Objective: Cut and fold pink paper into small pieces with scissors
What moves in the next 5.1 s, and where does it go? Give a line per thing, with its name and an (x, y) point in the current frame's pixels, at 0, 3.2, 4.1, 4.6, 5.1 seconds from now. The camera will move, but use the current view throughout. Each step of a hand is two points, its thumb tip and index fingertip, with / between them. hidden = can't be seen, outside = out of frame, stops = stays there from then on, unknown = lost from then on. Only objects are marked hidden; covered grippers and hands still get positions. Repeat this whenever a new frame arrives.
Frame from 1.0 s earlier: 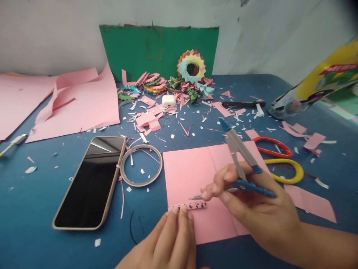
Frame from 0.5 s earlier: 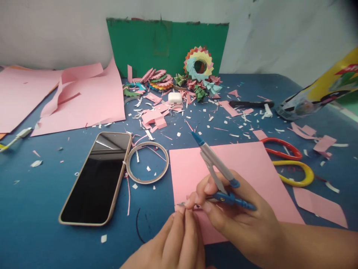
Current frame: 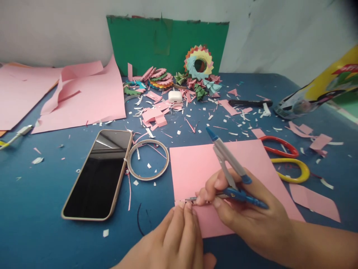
blue and silver drawing compass: (230, 179) (220, 173) (209, 166) stops
small pink patterned ruler: (183, 203) hidden (225, 233) (210, 220) (208, 217)
right hand: (215, 196)/(216, 193) (249, 173)/(228, 171) (230, 170)/(224, 168) stops

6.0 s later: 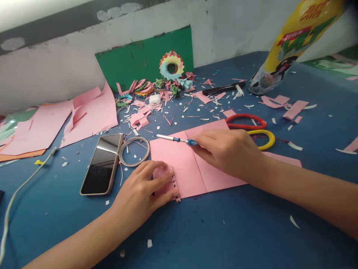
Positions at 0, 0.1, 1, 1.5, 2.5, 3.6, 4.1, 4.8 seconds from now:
blue and silver drawing compass: (178, 140) (177, 138) (168, 153) (174, 145) (169, 156) (221, 144) (230, 125) (259, 116)
small pink patterned ruler: (175, 185) (174, 185) (172, 193) (172, 191) (173, 193) (170, 197) (129, 155) (156, 174)
left hand: (175, 191)/(175, 176) (175, 191)/(174, 176) (177, 200)/(173, 180) (176, 200)/(175, 178) (176, 199)/(173, 183) (175, 208)/(172, 178) (139, 161)/(137, 145) (161, 203)/(167, 193)
right hand: (194, 143)/(198, 147) (188, 147)/(195, 152) (162, 178)/(176, 173) (166, 170)/(179, 165) (167, 181)/(176, 177) (217, 154)/(220, 151) (238, 120)/(241, 121) (272, 112)/(263, 109)

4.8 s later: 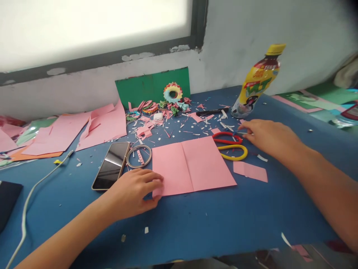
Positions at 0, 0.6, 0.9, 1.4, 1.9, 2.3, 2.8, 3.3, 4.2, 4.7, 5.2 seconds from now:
creased pink paper sheet: (188, 166) (194, 167) (197, 167) (194, 166) (179, 128) (186, 124) (197, 115) (155, 107) (99, 40) (156, 87) (155, 95)
red and yellow scissors: (227, 146) (227, 146) (227, 146) (227, 146) (227, 146) (227, 146) (227, 146) (212, 142) (202, 160) (198, 168) (200, 171)
left hand: (159, 195)/(164, 189) (166, 158)/(158, 152) (171, 172)/(163, 165) (177, 176)/(173, 171) (161, 149)/(161, 144) (173, 148)/(171, 145) (181, 161)/(180, 164) (160, 147)/(160, 146) (132, 119)/(132, 117) (161, 140)/(161, 140) (164, 142)/(165, 147)
right hand: (245, 132)/(240, 130) (194, 195)/(183, 179) (194, 195)/(183, 180) (194, 186)/(183, 174) (219, 146)/(213, 142) (206, 182)/(189, 172) (207, 159)/(204, 153) (218, 144)/(216, 140) (192, 179)/(195, 169) (194, 184)/(194, 179) (196, 183)/(193, 177)

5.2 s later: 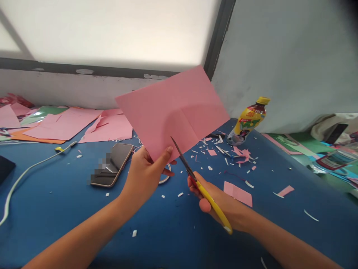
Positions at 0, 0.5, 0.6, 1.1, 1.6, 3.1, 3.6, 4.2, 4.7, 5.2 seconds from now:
creased pink paper sheet: (176, 112) (177, 112) (178, 111) (173, 116) (175, 114) (161, 124) (157, 124) (169, 129) (180, 136) (183, 135)
left hand: (176, 148)/(174, 152) (177, 148)/(175, 155) (177, 148)/(176, 154) (177, 149)/(176, 154) (178, 149)/(175, 156) (176, 149)/(176, 154) (175, 149)/(176, 152) (183, 158)/(186, 167) (190, 169)/(196, 181) (190, 167)/(196, 172)
right hand: (193, 191)/(188, 187) (191, 187)/(189, 187) (191, 190)/(190, 189) (187, 193)/(191, 191) (188, 195)/(192, 193) (186, 193)/(190, 199) (187, 189)/(193, 198) (189, 195)/(191, 194) (195, 184)/(192, 190) (194, 181)/(194, 190)

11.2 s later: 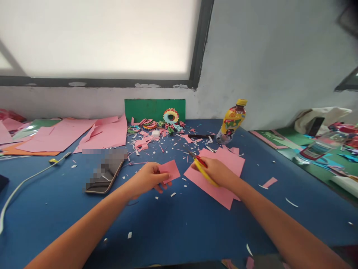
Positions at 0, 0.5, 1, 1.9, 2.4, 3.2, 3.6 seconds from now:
red and yellow scissors: (196, 160) (189, 165) (189, 165) (189, 169) (198, 156) (209, 176) (206, 178)
small pink paper square: (169, 171) (174, 174) (174, 170) (172, 164) (168, 155) (163, 159) (163, 159)
small pink paper square: hidden (182, 184) (187, 172) (180, 206) stops
left hand: (176, 175)/(172, 182) (183, 184)/(178, 184) (180, 172)/(176, 180) (170, 168)/(173, 165) (168, 156)/(168, 161) (160, 161)/(159, 161) (160, 159)/(161, 159)
right hand: (193, 161)/(199, 169) (182, 178)/(182, 175) (186, 170)/(183, 169) (194, 175)/(197, 172) (195, 163)/(195, 160) (218, 191)/(209, 190) (213, 194)/(208, 193)

